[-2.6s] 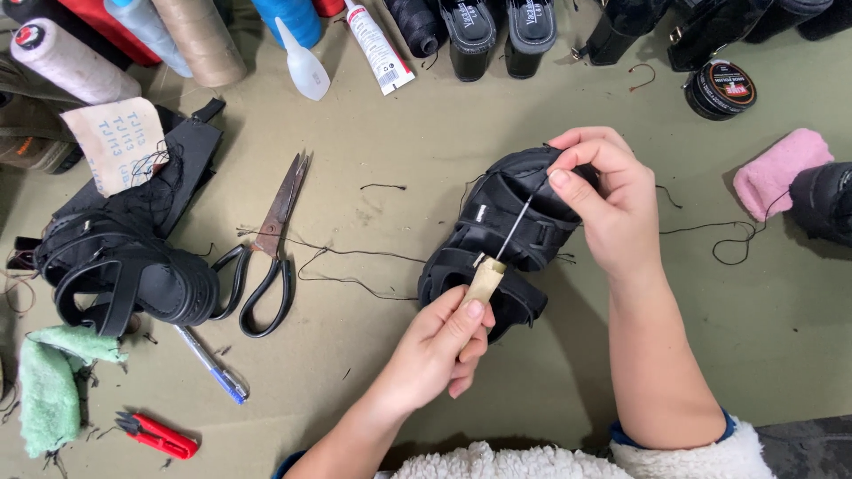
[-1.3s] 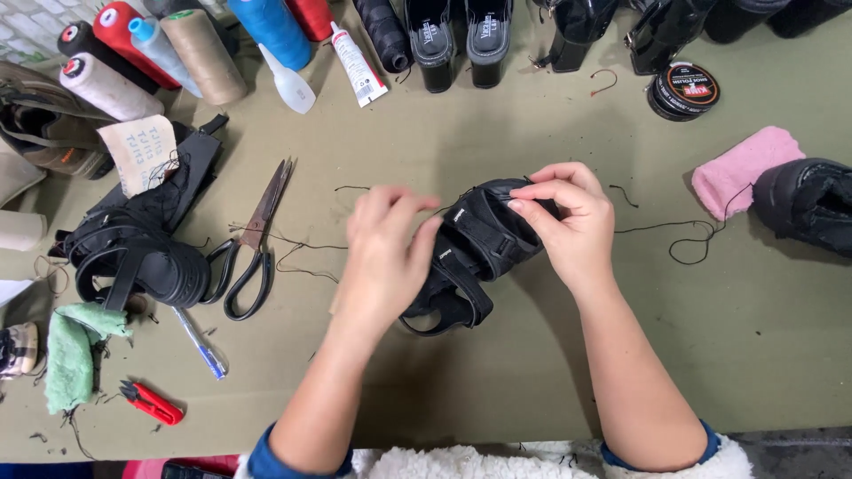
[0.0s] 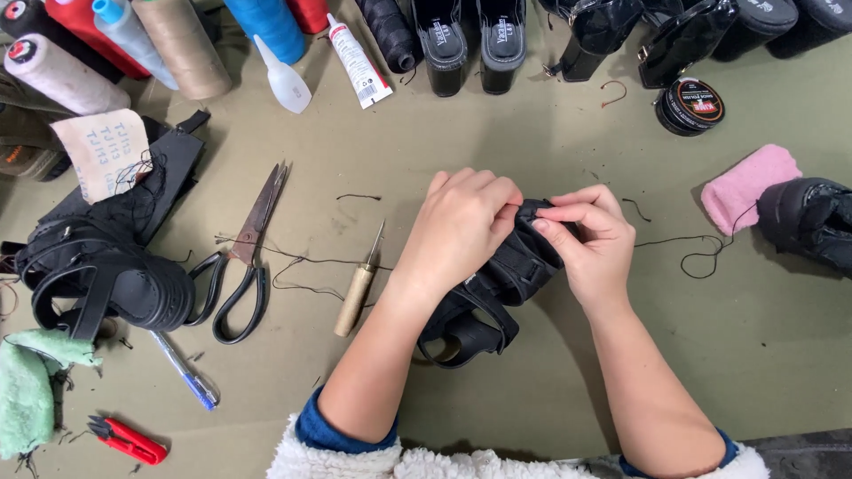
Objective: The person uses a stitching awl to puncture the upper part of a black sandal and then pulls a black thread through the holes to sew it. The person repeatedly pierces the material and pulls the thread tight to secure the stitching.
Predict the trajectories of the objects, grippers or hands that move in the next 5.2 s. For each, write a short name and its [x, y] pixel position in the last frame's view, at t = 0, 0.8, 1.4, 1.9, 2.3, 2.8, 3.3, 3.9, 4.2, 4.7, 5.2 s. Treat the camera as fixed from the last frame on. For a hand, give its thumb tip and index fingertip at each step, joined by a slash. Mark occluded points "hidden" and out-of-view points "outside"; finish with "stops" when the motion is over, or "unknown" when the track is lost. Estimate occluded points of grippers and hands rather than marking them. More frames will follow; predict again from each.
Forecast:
long black thread: [528, 213] [536, 219] [539, 222] [541, 219] stops
left hand: [504, 211]/[507, 214] [517, 221]/[520, 226] [527, 232]/[524, 232] [525, 226]/[523, 233] [525, 218]/[525, 214] [539, 224]/[531, 225] [545, 225]/[540, 219] [532, 226]/[529, 226] [536, 228]/[533, 227] [532, 220]/[528, 219] [529, 221]/[532, 217]
right hand: [535, 219]/[543, 210] [538, 218]/[547, 214] [543, 219]/[546, 222] [540, 220]/[549, 221] [549, 224]/[556, 233] stops

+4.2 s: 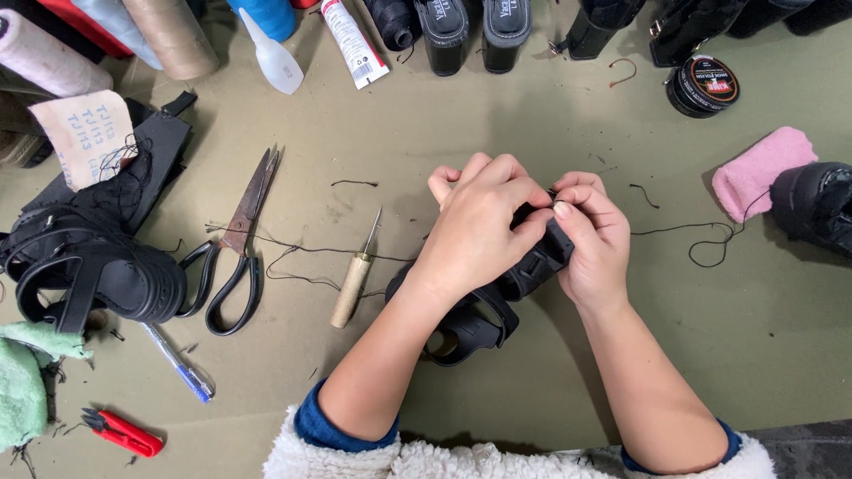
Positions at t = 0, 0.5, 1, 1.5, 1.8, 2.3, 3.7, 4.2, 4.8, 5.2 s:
black strap sandal: [502, 282] [501, 285] [501, 284] [498, 281] [494, 267] [485, 270] [433, 281] [446, 275] [456, 276] [462, 281]
long black thread: [552, 201] [551, 200] [551, 205] [548, 206] [526, 201] [331, 231] [487, 180] [518, 152] [539, 149] [534, 162]
left hand: [539, 216]/[536, 215] [534, 207]/[531, 207] [531, 208]/[535, 204] [531, 213]/[534, 217] [491, 200]/[505, 207] outside/[35, 171] [433, 265]/[396, 212] [463, 307]/[407, 208] [427, 280]/[421, 207] [433, 283]/[429, 213]
right hand: [557, 206]/[560, 214] [554, 206]/[557, 213] [555, 210]/[556, 219] [563, 202]/[557, 211] [569, 197]/[559, 197] [605, 196]/[581, 169] [471, 208]/[467, 198] [518, 151]/[511, 174] [550, 142]/[540, 161] [550, 144]/[540, 171]

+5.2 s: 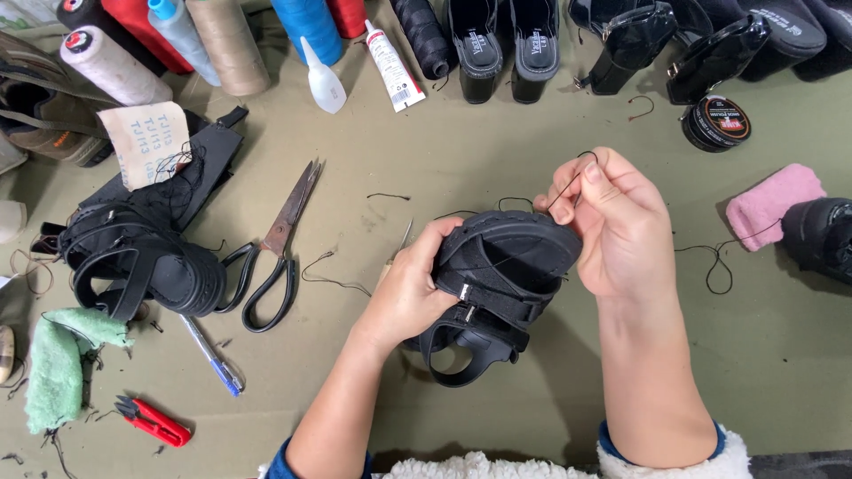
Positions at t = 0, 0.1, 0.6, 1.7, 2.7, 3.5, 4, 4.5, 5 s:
black strap sandal: [495, 286] [496, 285] [473, 272] [490, 276] [491, 279] [483, 274] [486, 274] [477, 270] [475, 267]
long black thread: [570, 180] [568, 182] [505, 165] [551, 155] [578, 180] [625, 184] [636, 196] [575, 159] [616, 231]
left hand: [468, 287]/[468, 223] [466, 290]/[467, 224] [448, 273]/[443, 214] [459, 279]/[455, 218] [455, 275]/[456, 225] [454, 271]/[450, 220] [460, 270]/[455, 218] [452, 266]/[446, 219] [430, 260]/[440, 206]
right hand: [585, 164]/[575, 188] [587, 166]/[576, 188] [534, 186]/[511, 188] [566, 161]/[558, 174] [633, 145]/[630, 154] [816, 167]/[807, 151] [807, 163]/[798, 187] [613, 174]/[583, 131] [489, 212]/[485, 182]

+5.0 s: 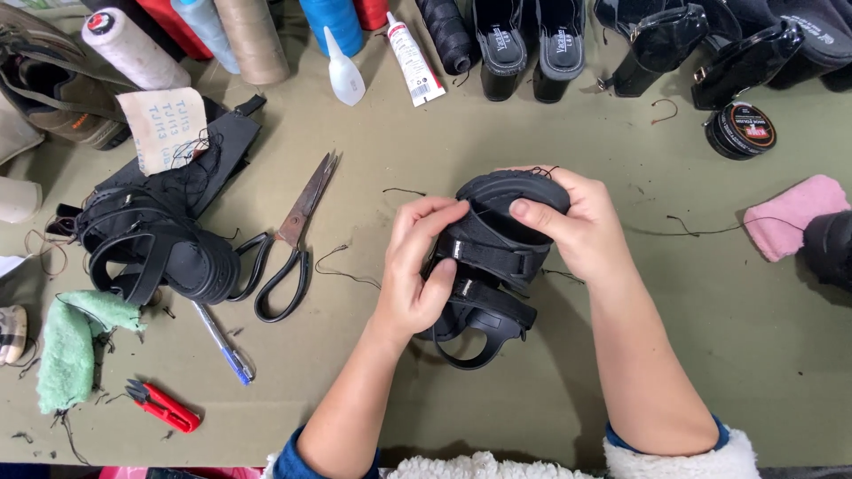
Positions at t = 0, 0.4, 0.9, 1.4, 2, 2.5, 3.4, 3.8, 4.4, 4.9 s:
black strap sandal: [493, 262] [512, 246] [510, 248] [515, 246] [514, 244] [518, 244] [522, 241] [515, 246] [506, 240] [501, 237]
long black thread: [639, 232] [575, 161] [570, 162] [583, 160] [584, 158] [585, 158] [577, 173] [577, 176] [600, 184] [591, 167]
left hand: [448, 254]/[461, 200] [469, 239]/[465, 213] [459, 235]/[456, 227] [461, 243]/[461, 239] [456, 243]/[451, 244] [461, 235]/[466, 217] [495, 316]/[489, 330] [478, 330]/[490, 342] [492, 323]/[496, 333] [496, 315]/[495, 327]
right hand: [509, 208]/[506, 177] [528, 189]/[528, 148] [526, 195]/[528, 149] [541, 193]/[540, 147] [539, 189]/[540, 147] [542, 187]/[542, 144] [529, 209]/[523, 157] [537, 211]/[525, 166] [566, 176]/[565, 164] [564, 163]/[547, 161]

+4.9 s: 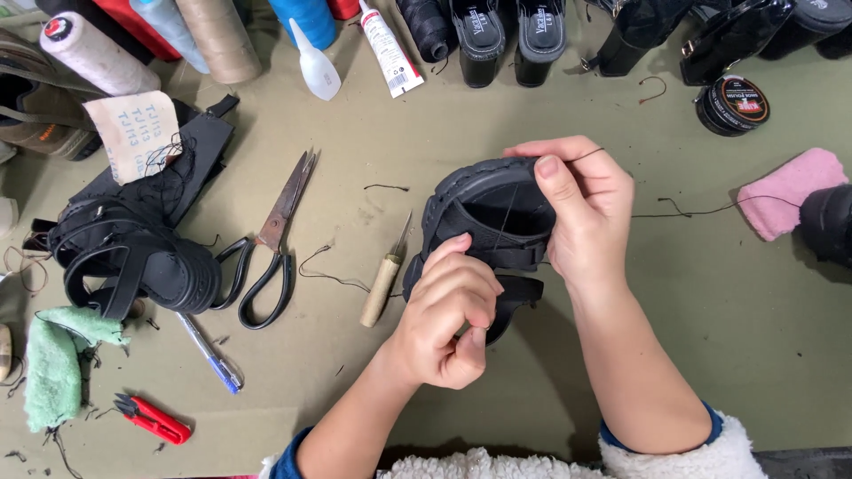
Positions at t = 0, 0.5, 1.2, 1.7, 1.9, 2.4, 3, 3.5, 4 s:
black strap sandal: [482, 237] [488, 238] [484, 240] [489, 243] [484, 241] [485, 234] [499, 233] [489, 232] [491, 231]
long black thread: [570, 161] [598, 165] [589, 152] [597, 158] [591, 160] [597, 157] [606, 156] stops
left hand: [477, 321]/[478, 332] [483, 328]/[482, 338] [481, 333]/[480, 339] [484, 325]/[506, 323] [503, 318]/[529, 324] [509, 313]/[514, 316] [476, 280]/[465, 259] [483, 305]/[513, 285] [497, 300]/[516, 296]
right hand: [542, 157]/[526, 155] [570, 154]/[567, 165] [556, 159]/[552, 151] [552, 161]/[554, 161] [551, 159]/[553, 165] [559, 151]/[559, 158] [568, 147]/[566, 152] [568, 148]/[566, 154] [585, 143]/[577, 156]

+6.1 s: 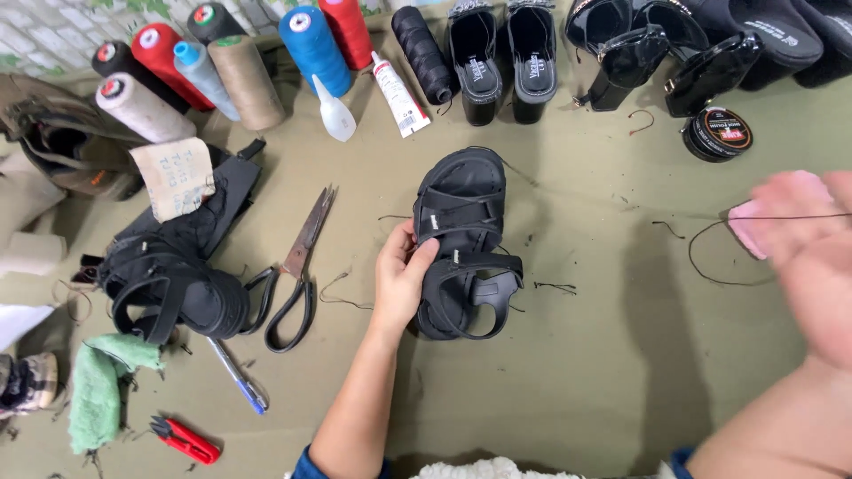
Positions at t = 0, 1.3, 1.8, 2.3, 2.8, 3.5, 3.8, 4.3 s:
black strap sandal: [462, 239] [211, 191] [497, 277] [522, 295] [515, 314] [506, 334] stops
long black thread: [719, 224] [552, 275] [678, 281] [601, 190] [586, 199] [528, 230] [544, 230] [564, 229]
left hand: [431, 241]/[432, 227] [302, 204]/[360, 177] [446, 263]/[444, 232] [383, 291]/[374, 239] [237, 410]/[229, 339] [494, 380]/[447, 322] [499, 388]/[452, 325] [498, 390]/[450, 325]
right hand: [838, 214]/[835, 214] [463, 307]/[458, 273] [575, 210]/[502, 162] [580, 241]/[566, 176] [574, 248]/[569, 183] [544, 284]/[515, 240] [545, 287]/[538, 247] [578, 263]/[525, 268]

